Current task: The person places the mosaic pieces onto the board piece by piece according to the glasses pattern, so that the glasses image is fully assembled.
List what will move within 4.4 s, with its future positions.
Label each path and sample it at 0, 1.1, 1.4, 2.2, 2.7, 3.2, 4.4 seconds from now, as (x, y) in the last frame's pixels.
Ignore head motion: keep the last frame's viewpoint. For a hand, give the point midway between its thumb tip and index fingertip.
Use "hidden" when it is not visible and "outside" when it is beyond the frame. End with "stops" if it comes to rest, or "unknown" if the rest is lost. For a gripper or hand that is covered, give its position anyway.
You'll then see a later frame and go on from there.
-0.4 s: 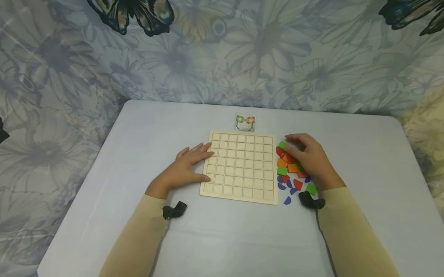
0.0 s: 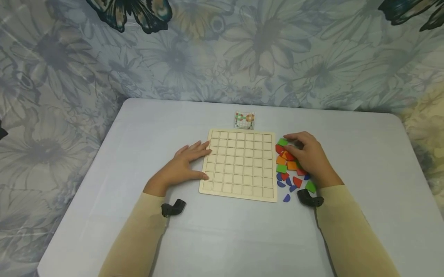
green square tile: (282, 142) (282, 143) (283, 141) (261, 142) (259, 145) stops
right hand: (291, 141) (292, 141) (293, 137) (270, 139) (268, 142) (269, 143) (277, 127)

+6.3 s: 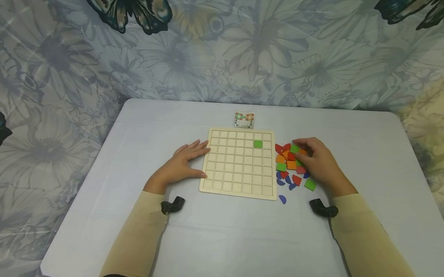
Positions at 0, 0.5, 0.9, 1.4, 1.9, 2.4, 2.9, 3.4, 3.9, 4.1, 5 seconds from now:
green square tile: (295, 148) (296, 148) (297, 147) (288, 149) (273, 154) (262, 157) (257, 160) stops
right hand: (301, 148) (302, 147) (304, 144) (295, 147) (282, 152) (271, 156) (266, 159) (265, 156) (281, 141) (290, 138) (319, 147)

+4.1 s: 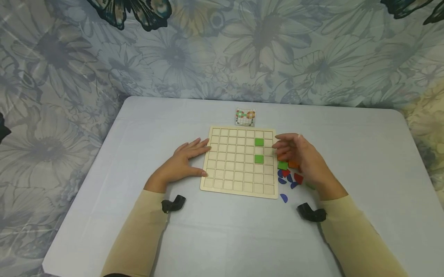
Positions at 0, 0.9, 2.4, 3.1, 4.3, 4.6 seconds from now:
green square tile: (310, 186) (310, 186) (317, 176) (303, 165) (271, 150) (269, 151)
right hand: (291, 137) (321, 146) (322, 177) (310, 163) (280, 147) (279, 148)

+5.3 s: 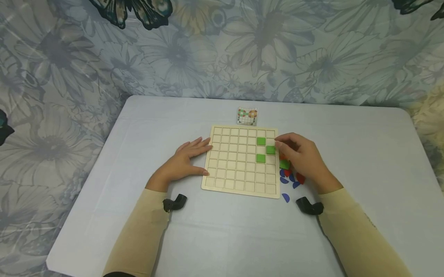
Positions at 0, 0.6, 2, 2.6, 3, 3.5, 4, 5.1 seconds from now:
green square tile: (284, 165) (284, 165) (284, 164) (286, 164) (288, 163) (287, 161) (283, 160) (257, 152)
right hand: (282, 142) (281, 142) (289, 160) (289, 165) (291, 164) (291, 164) (290, 160) (263, 150)

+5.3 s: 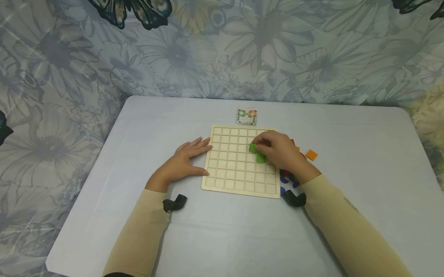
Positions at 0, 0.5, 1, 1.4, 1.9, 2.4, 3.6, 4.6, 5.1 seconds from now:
green square tile: hidden hidden hidden hidden hidden (303, 161) (308, 161) (308, 158) (308, 153)
right hand: (260, 147) (260, 146) (258, 145) (262, 136) (287, 124) (314, 130) (311, 159) (312, 159) (316, 152)

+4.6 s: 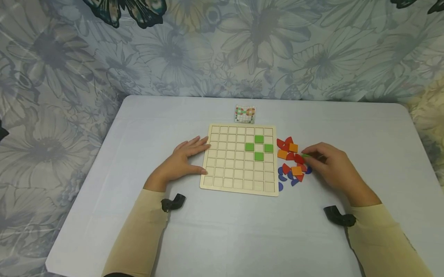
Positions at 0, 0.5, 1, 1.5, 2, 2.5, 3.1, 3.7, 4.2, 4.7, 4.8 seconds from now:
green square tile: (306, 156) (306, 151) (292, 151) (259, 150) (243, 147) stops
right hand: (311, 157) (315, 149) (300, 150) (269, 148) (250, 145) (247, 143) (247, 140) (281, 120) (293, 119) (284, 141) (284, 142)

